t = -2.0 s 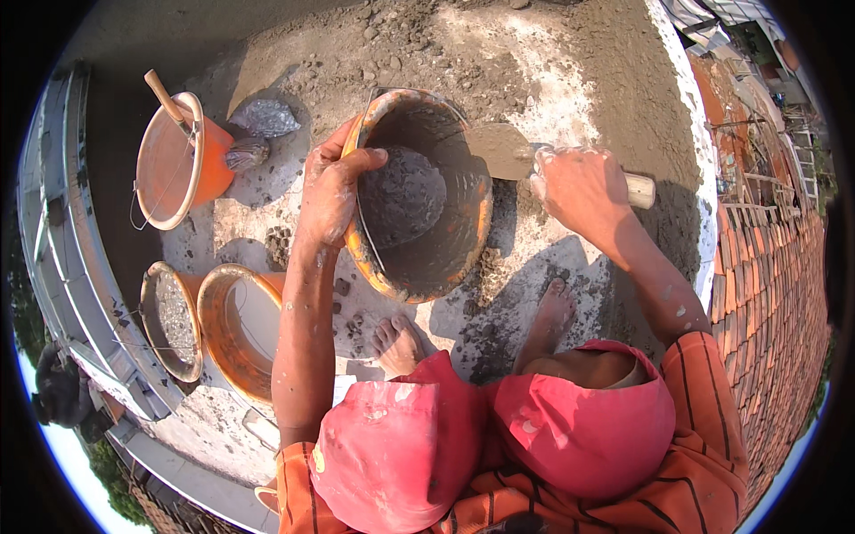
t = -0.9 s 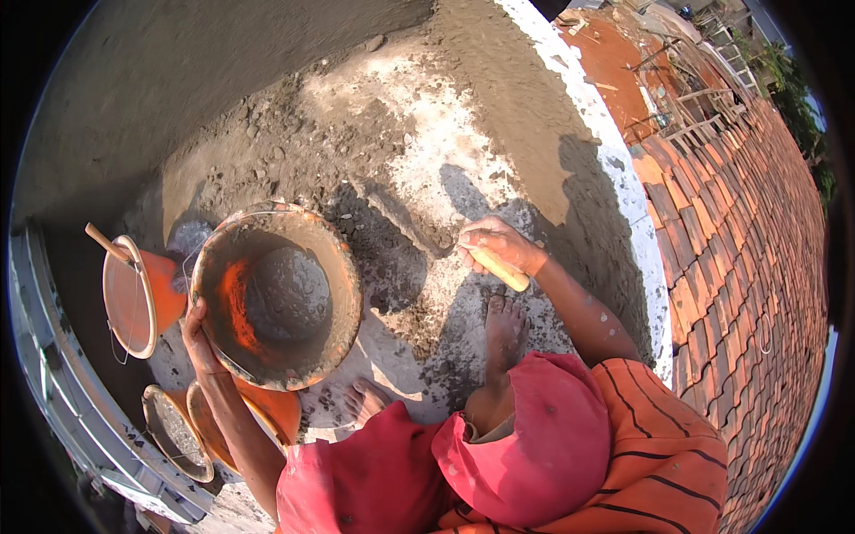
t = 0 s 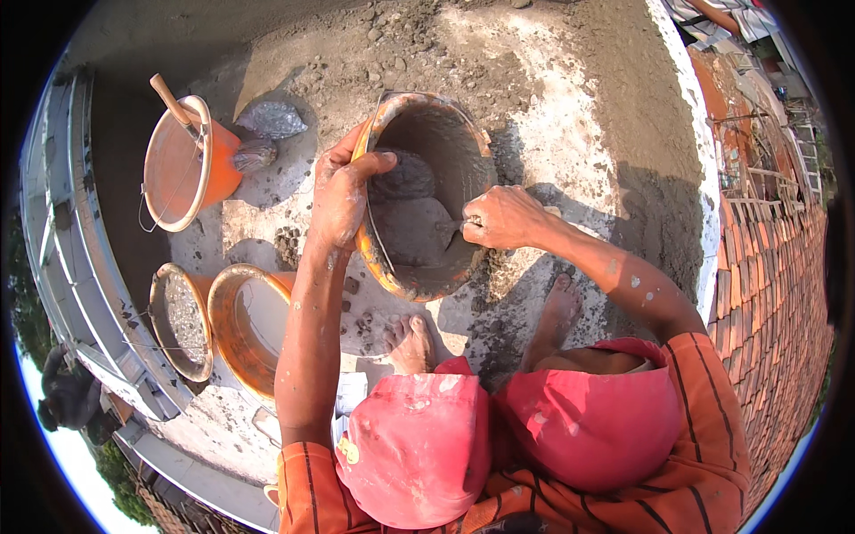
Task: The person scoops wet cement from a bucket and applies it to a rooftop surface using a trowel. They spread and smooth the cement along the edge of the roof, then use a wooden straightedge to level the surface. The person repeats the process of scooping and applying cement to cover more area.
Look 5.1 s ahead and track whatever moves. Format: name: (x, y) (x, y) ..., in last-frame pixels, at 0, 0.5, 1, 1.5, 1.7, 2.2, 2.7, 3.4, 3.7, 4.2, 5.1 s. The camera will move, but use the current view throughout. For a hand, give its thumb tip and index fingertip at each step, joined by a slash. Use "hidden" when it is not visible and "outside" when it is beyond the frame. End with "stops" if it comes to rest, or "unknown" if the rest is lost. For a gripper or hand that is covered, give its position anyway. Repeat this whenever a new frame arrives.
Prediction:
cement-stained orange bucket: (425, 195) (367, 198) (370, 201) (462, 226) (494, 246) (457, 233) (392, 212) (477, 252) (466, 234) (399, 222) (478, 238)
wooden-handled metal trowel: (438, 228) (456, 212) (620, 163) (584, 245) (530, 205) (474, 245) (572, 269) (524, 215) (451, 261) (463, 271) (556, 249)
left hand: (383, 166)/(391, 125) (287, 199)/(301, 156) (293, 204)/(305, 156) (397, 227)/(413, 160) (455, 242)/(483, 172) (390, 238)/(410, 170) (319, 229)/(324, 162) (463, 249)/(498, 182) (427, 233)/(449, 161) (317, 229)/(329, 171) (484, 225)/(510, 178)
right hand: (468, 228)/(483, 224) (489, 234)/(506, 230) (635, 201)/(621, 214) (612, 285)/(619, 272) (545, 249)/(558, 242) (500, 271)/(507, 262) (593, 291)/(585, 305) (538, 253)/(551, 247) (478, 275)/(486, 274) (504, 294)/(502, 281) (573, 286)/(582, 281)

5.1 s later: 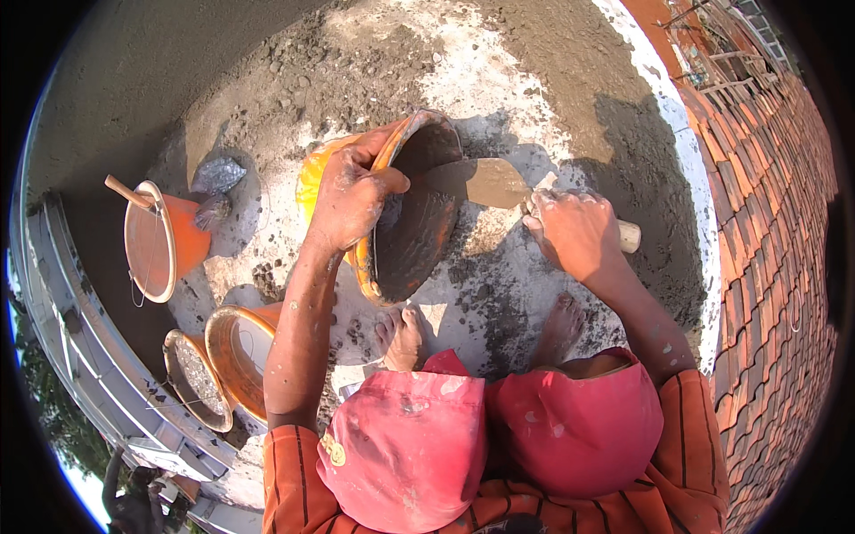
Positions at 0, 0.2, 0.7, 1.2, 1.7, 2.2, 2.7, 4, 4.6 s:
cement-stained orange bucket: (395, 204) (382, 214) (370, 196) (319, 198) (351, 192) (378, 198) (389, 188) (330, 182) (342, 187)
wooden-handled metal trowel: (504, 190) (425, 176) (402, 203) (416, 218) (614, 284) (414, 166) (388, 237) (590, 248) (605, 201)
left hand: (393, 188)/(409, 134) (383, 198)/(404, 137) (316, 184)/(324, 126) (241, 202)/(248, 154) (281, 175)/(292, 128) (375, 170)/(395, 128) (357, 163)/(370, 109) (259, 155)/(276, 113) (271, 162)/(293, 116)
right hand: (536, 222)/(548, 213) (459, 198)/(469, 196) (435, 217)/(448, 213) (488, 200)/(488, 218) (636, 311)/(628, 315) (440, 195)/(445, 192) (414, 250)/(427, 250) (605, 275)/(613, 274) (616, 235)/(622, 237)

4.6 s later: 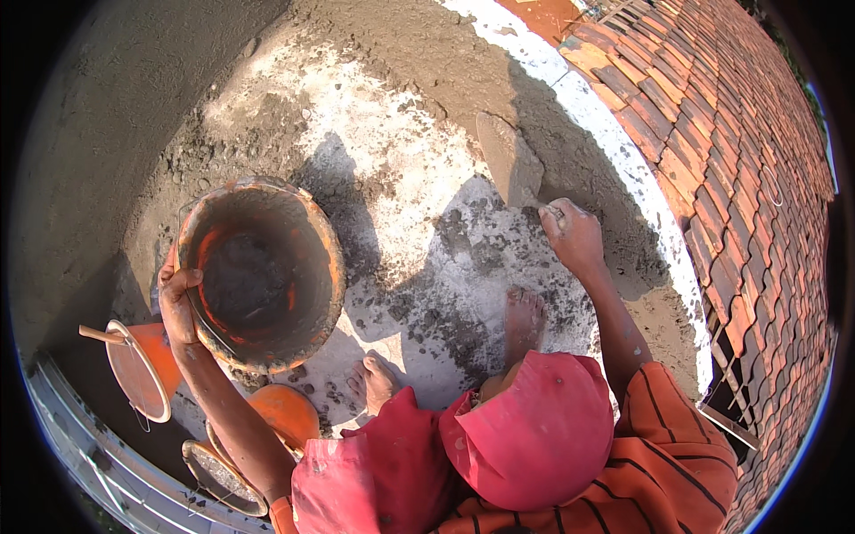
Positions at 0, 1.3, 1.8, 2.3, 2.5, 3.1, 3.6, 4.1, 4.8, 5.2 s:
cement-stained orange bucket: (259, 275) (252, 281) (258, 273) (264, 265) (274, 262) (273, 263) (273, 271) (277, 264) (247, 275) (239, 277)
wooden-handled metal trowel: (521, 182) (286, 240) (258, 244) (310, 255) (269, 219) (299, 225) (314, 253) (308, 284) (316, 304) (614, 239)
left hand: (192, 277)/(196, 227) (205, 246)/(214, 214) (219, 227)/(231, 195) (228, 213)/(238, 186) (238, 213)/(250, 183) (234, 223)/(244, 179) (248, 239)/(255, 191) (224, 263)/(230, 205) (180, 282)/(181, 232) (171, 289)/(172, 242)
right hand: (543, 212)/(552, 210) (355, 290)/(335, 259) (327, 261)/(306, 242) (365, 263)/(359, 252) (335, 241)/(322, 223) (346, 245)/(342, 228) (347, 267)/(353, 258) (345, 288)/(348, 283) (371, 312)/(374, 291) (621, 270)/(612, 270)

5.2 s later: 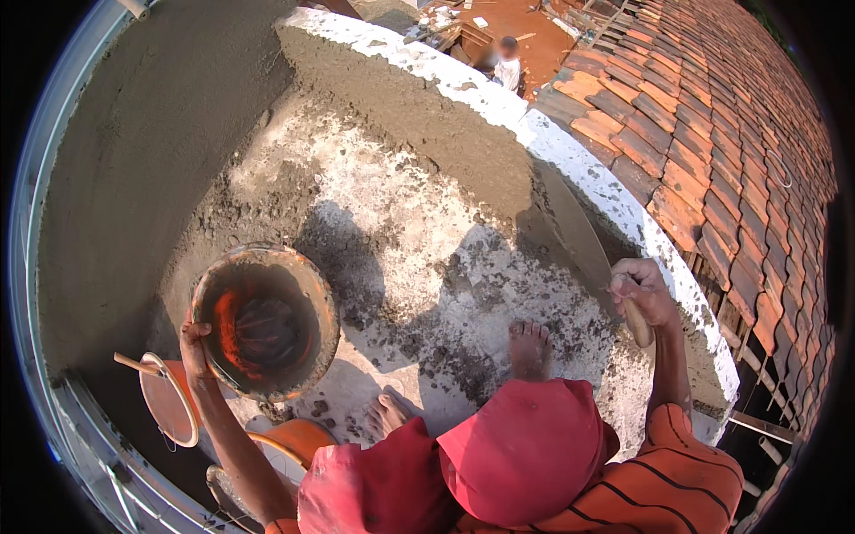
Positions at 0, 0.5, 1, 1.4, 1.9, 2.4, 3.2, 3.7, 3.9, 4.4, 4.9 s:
cement-stained orange bucket: (263, 322) (284, 311) (289, 309) (288, 309) (288, 315) (284, 312) (280, 312) (278, 313) (280, 311) (270, 316) (271, 317)
wooden-handled metal trowel: (593, 258) (451, 219) (440, 196) (465, 195) (550, 234) (510, 353) (515, 229) (580, 255) (509, 306) (628, 233) (439, 186)
left hand: (204, 328)/(204, 290) (231, 292)/(240, 254) (236, 292)/(246, 252) (237, 294)/(246, 255) (235, 297)/(245, 258) (231, 290)/(244, 249) (224, 291)/(236, 254) (223, 291)/(236, 254) (225, 291)/(240, 253) (212, 301)/(224, 265) (215, 305)/(222, 268)
right hand: (602, 286)/(597, 288) (479, 242)/(486, 234) (461, 212)/(469, 200) (486, 218)/(499, 207) (571, 263)/(581, 256) (559, 340)/(563, 324) (538, 248)/(549, 248) (603, 285)/(616, 277) (568, 332)/(575, 311) (638, 266)/(629, 281) (460, 197)/(472, 191)

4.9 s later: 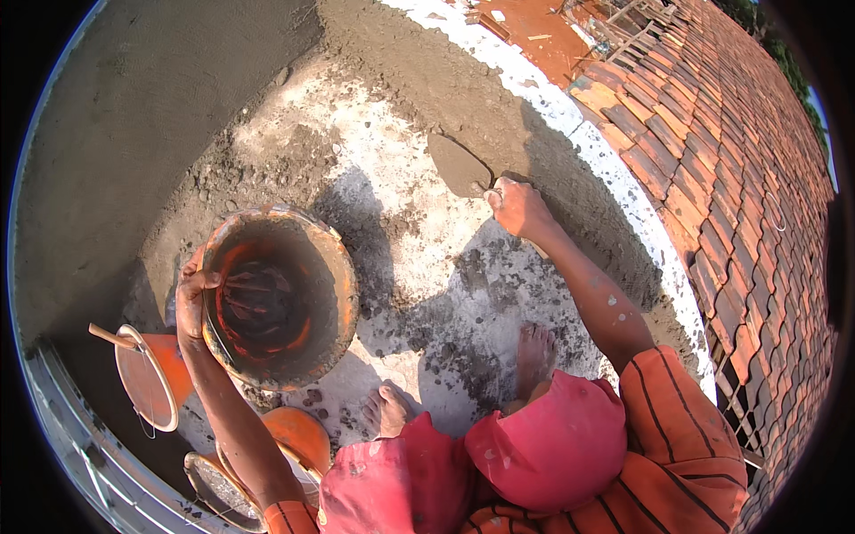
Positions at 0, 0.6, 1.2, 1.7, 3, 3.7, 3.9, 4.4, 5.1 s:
wooden-handled metal trowel: (472, 178) (457, 159) (501, 166) (573, 205) (463, 133) (606, 244) (571, 279) (672, 254) (430, 186)
left hand: (215, 279)/(226, 236) (219, 268)/(234, 224) (219, 272)/(231, 233) (221, 272)/(234, 231) (241, 274)/(254, 228) (225, 273)/(241, 229) (227, 271)/(243, 225) (202, 295)/(209, 250) (211, 299)/(214, 258)
right hand: (493, 193)/(503, 188) (472, 176)/(480, 176) (522, 195)/(528, 192) (596, 246)/(607, 231) (484, 166)/(489, 160) (624, 287)/(638, 280) (615, 323)/(626, 302) (684, 281)/(669, 300) (441, 238)/(447, 206)

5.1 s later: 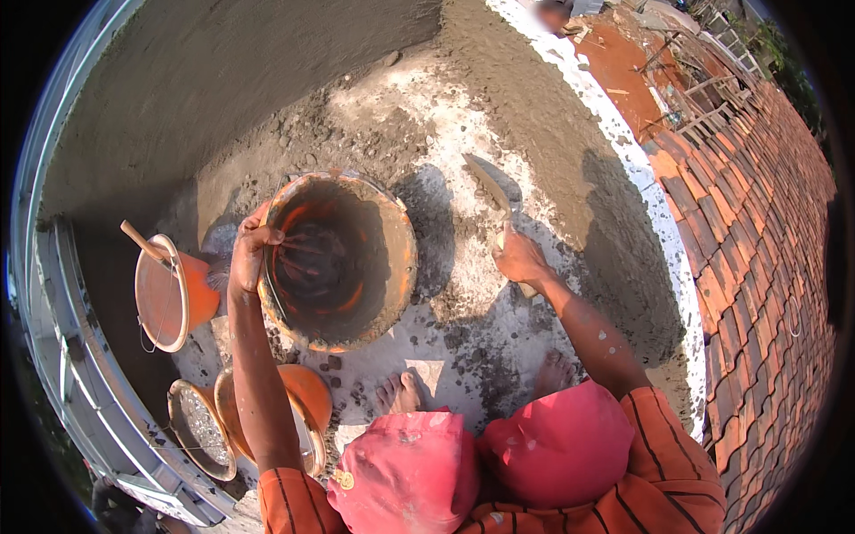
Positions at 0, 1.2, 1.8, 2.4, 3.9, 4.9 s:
cement-stained orange bucket: (337, 260) (334, 259) (340, 250) (336, 251) (339, 237) (338, 243)
wooden-handled metal trowel: (501, 202) (513, 139) (513, 136) (513, 141) (448, 90) (358, 85)
left hand: (273, 238)/(288, 201) (274, 234)/(288, 198) (290, 217)/(307, 185) (285, 218)/(302, 187) (294, 213)/(316, 181) (287, 216)/(307, 181)
right hand: (499, 251)/(510, 225) (499, 176)/(504, 173) (500, 175)/(513, 163) (505, 183)/(517, 164) (454, 121)/(460, 116) (377, 139)/(384, 119)

